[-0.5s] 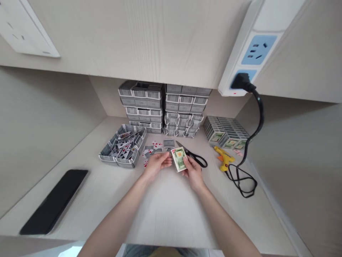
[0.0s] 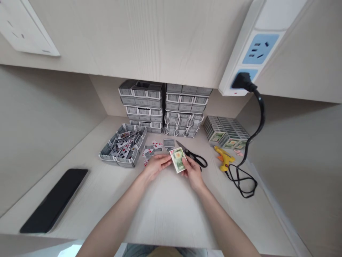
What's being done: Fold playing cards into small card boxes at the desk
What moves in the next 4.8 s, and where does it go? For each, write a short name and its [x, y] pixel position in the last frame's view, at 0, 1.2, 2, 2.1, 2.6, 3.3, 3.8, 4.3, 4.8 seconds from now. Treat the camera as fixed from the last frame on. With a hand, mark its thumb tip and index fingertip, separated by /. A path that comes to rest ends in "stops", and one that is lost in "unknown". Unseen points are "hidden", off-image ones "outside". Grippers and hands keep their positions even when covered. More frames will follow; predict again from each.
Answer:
green playing card pack: [178, 160] [177, 158] [180, 159] [183, 158] [181, 160] [182, 160] [185, 163] [188, 160] [194, 155]
left hand: [172, 158]/[172, 157] [169, 157]/[170, 158] [173, 157]/[174, 158] [172, 157]/[172, 158] [160, 155]/[160, 155] [165, 161]/[165, 164] [163, 163]/[164, 165] [167, 163]/[169, 162] [173, 165]/[171, 168]
right hand: [183, 159]/[179, 156] [185, 160]/[182, 158] [183, 161]/[177, 161] [186, 158]/[179, 162] [185, 159]/[178, 162] [184, 161]/[182, 163] [189, 159]/[188, 161] [193, 157]/[191, 160] [199, 154]/[196, 158]

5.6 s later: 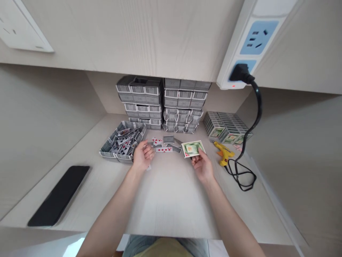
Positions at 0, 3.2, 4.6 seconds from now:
grey woven card box with top opening: [187, 84] [173, 152] [174, 153]
right hand: [199, 149]/[199, 153] [176, 168]/[175, 170] [195, 158]/[192, 149]

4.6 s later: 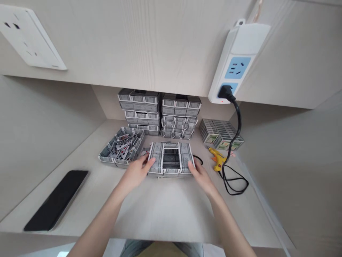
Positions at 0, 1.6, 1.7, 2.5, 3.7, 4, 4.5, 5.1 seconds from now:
green playing card pack: hidden [168, 170] [168, 170] [172, 180] [177, 174] [177, 174] [177, 173] [171, 166]
grey woven card box with top opening: [171, 158] [190, 104] [189, 103] hidden [166, 149] stops
left hand: [154, 159]/[153, 155] [153, 166]/[155, 166] [153, 166]/[155, 166] [166, 192]/[167, 167] [168, 175]/[169, 172] [167, 175]/[170, 173] [169, 171]/[172, 169] [160, 162]/[170, 163]
right hand: [190, 163]/[188, 155] [216, 100]/[208, 97] [215, 98]/[207, 94] unknown

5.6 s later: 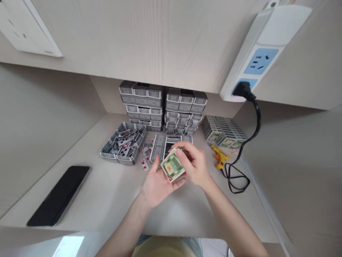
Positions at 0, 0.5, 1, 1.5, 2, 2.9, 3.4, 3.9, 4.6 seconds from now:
green playing card pack: [174, 165] [181, 147] [194, 138] [198, 141] [191, 138] [190, 141] [189, 141] [193, 135] [197, 133]
left hand: [163, 156]/[178, 157] [177, 164]/[173, 146] [183, 145]/[184, 144] [188, 140]/[191, 139] [189, 152]/[190, 128] [189, 153]/[192, 129] [190, 156]/[192, 130] [190, 150]/[190, 129] [179, 123]/[190, 132]
right hand: [179, 152]/[173, 150] [193, 129]/[184, 130] [202, 127]/[195, 126] [197, 128]/[191, 127] [198, 128]/[192, 125] [195, 130]/[190, 127] [195, 130]/[190, 127] [203, 129]/[198, 125] [216, 127]/[209, 122]

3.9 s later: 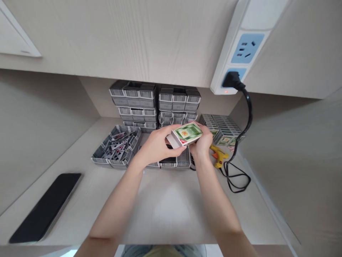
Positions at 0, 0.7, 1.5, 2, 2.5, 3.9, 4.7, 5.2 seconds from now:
green playing card pack: [188, 133] [191, 131] [190, 135] [196, 131] [196, 129] [166, 154] [167, 155] [187, 122]
grey woven card box with top opening: [170, 157] [170, 157] [170, 157] [170, 157] [170, 157] [170, 157] [166, 150] [180, 116]
deck of cards with red and white top card: hidden hidden [182, 144] [175, 138] [172, 135] [145, 119] [135, 117] [127, 116]
left hand: [183, 149]/[183, 127] [171, 122]/[183, 130] [177, 128]/[187, 136] [184, 136]/[184, 133] [178, 133]/[174, 127] [144, 120]/[143, 115] [133, 117]/[132, 112] [126, 115]/[124, 111]
right hand: [197, 126]/[192, 123] [209, 123]/[203, 119] [205, 124]/[195, 122] [218, 121]/[206, 118] [216, 119]/[207, 117] [173, 154]/[168, 155] [180, 165]/[175, 157] [194, 137]/[196, 126]

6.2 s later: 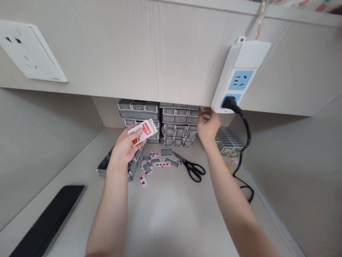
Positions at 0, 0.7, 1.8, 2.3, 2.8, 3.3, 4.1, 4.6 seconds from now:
deck of cards with red and white top card: [142, 131] [169, 166] [172, 172] [171, 178] [171, 178] [170, 183] [172, 174] [171, 174]
left hand: [144, 131]/[139, 127] [171, 167]/[167, 160] [171, 166]/[170, 164] [169, 184]/[168, 166] [164, 194]/[168, 169] [164, 192]/[171, 177] [169, 178]/[168, 169] [167, 178]/[169, 169]
right hand: [201, 115]/[203, 109] [179, 174]/[180, 159] [172, 185]/[175, 164] [172, 188]/[172, 174] [173, 187]/[173, 173] [173, 195]/[170, 176] [175, 178]/[176, 166] [176, 177]/[172, 169]

